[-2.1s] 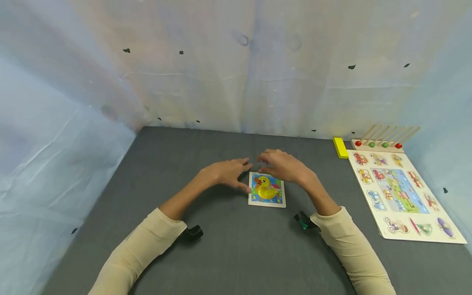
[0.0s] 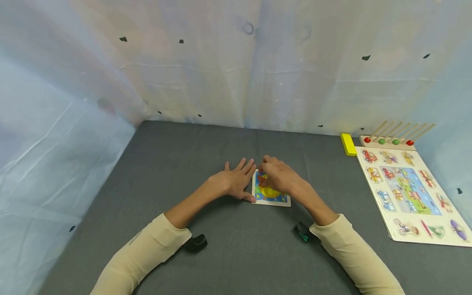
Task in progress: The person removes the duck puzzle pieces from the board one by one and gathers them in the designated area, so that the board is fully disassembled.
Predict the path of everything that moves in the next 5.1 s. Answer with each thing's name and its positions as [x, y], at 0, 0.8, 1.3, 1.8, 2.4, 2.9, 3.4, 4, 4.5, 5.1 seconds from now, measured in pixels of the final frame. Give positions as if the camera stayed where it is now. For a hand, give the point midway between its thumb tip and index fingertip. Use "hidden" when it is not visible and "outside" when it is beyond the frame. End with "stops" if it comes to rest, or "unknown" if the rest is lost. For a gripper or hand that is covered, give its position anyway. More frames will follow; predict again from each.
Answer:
blue puzzle piece with orange duck beak: [262, 177] [262, 177] [267, 176] [297, 173] [302, 178] stops
right hand: [257, 182] [258, 179] [263, 174] [295, 174] [300, 181] [299, 178] [291, 171] [269, 180] [265, 181] [265, 182]

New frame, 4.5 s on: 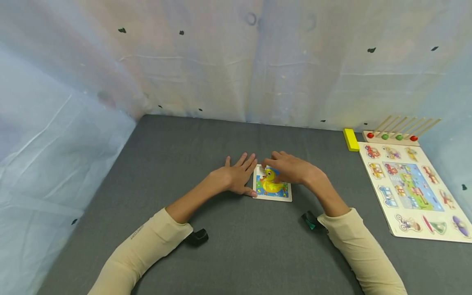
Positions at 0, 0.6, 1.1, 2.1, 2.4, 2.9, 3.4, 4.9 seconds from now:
puzzle piece with yellow duck head: [270, 172] [270, 172] [270, 172] [271, 172] [271, 170] [287, 152] [304, 151] [319, 174]
right hand: [266, 176] [266, 178] [265, 177] [265, 176] [268, 174] [285, 154] [301, 152] [321, 177]

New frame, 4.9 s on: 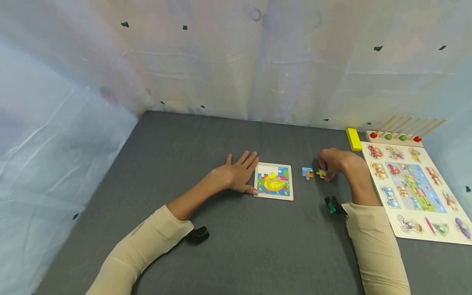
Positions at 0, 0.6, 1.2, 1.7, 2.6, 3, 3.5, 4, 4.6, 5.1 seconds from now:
blue and green corner puzzle piece: [284, 172] [284, 172] [284, 172] [284, 172] [284, 172] [284, 172] [285, 170] [286, 170] [301, 165] [332, 164]
right hand: [324, 176] [323, 175] [324, 175] [303, 166] [278, 179] [278, 178] [282, 178] [280, 177] [295, 169] [328, 168]

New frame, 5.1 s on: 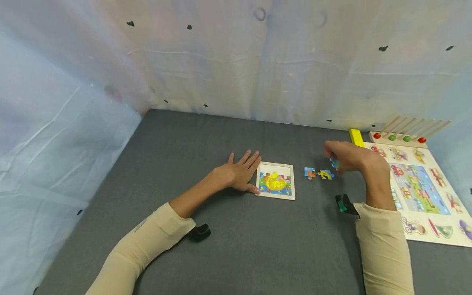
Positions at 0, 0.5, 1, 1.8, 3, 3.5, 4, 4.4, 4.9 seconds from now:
blue and green corner puzzle piece: [334, 163] [342, 174] stops
blue and yellow duck chest puzzle piece: [266, 180] [266, 180] [266, 180] [266, 180] [266, 179] [267, 177] [274, 171] [311, 185] [311, 188]
right hand: [331, 168] [344, 177] [343, 178] [265, 178] [265, 183] [260, 178] [269, 171] [305, 182] [308, 182]

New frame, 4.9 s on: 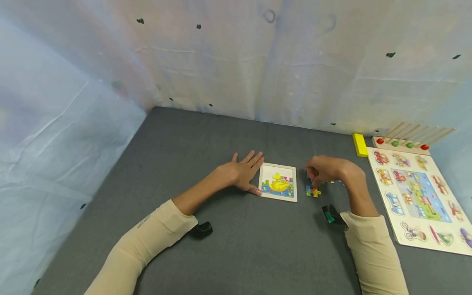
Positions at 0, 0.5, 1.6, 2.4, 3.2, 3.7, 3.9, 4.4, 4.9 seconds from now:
yellow duck body puzzle piece: [278, 181] [278, 181] [278, 179] [281, 175] [331, 192] stops
right hand: [311, 185] [286, 177] [276, 183] [280, 177] [329, 187] [328, 182] [317, 178] [281, 182] [283, 186]

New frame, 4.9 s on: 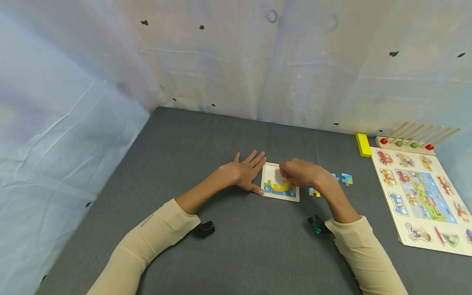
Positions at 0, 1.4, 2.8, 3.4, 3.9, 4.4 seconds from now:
puzzle piece with pink patch and duck tail: [289, 182] [289, 180] [338, 173] [346, 195] [346, 195] hidden
right hand: [286, 186] [283, 181] [332, 177] [345, 197] [345, 196] [281, 180]

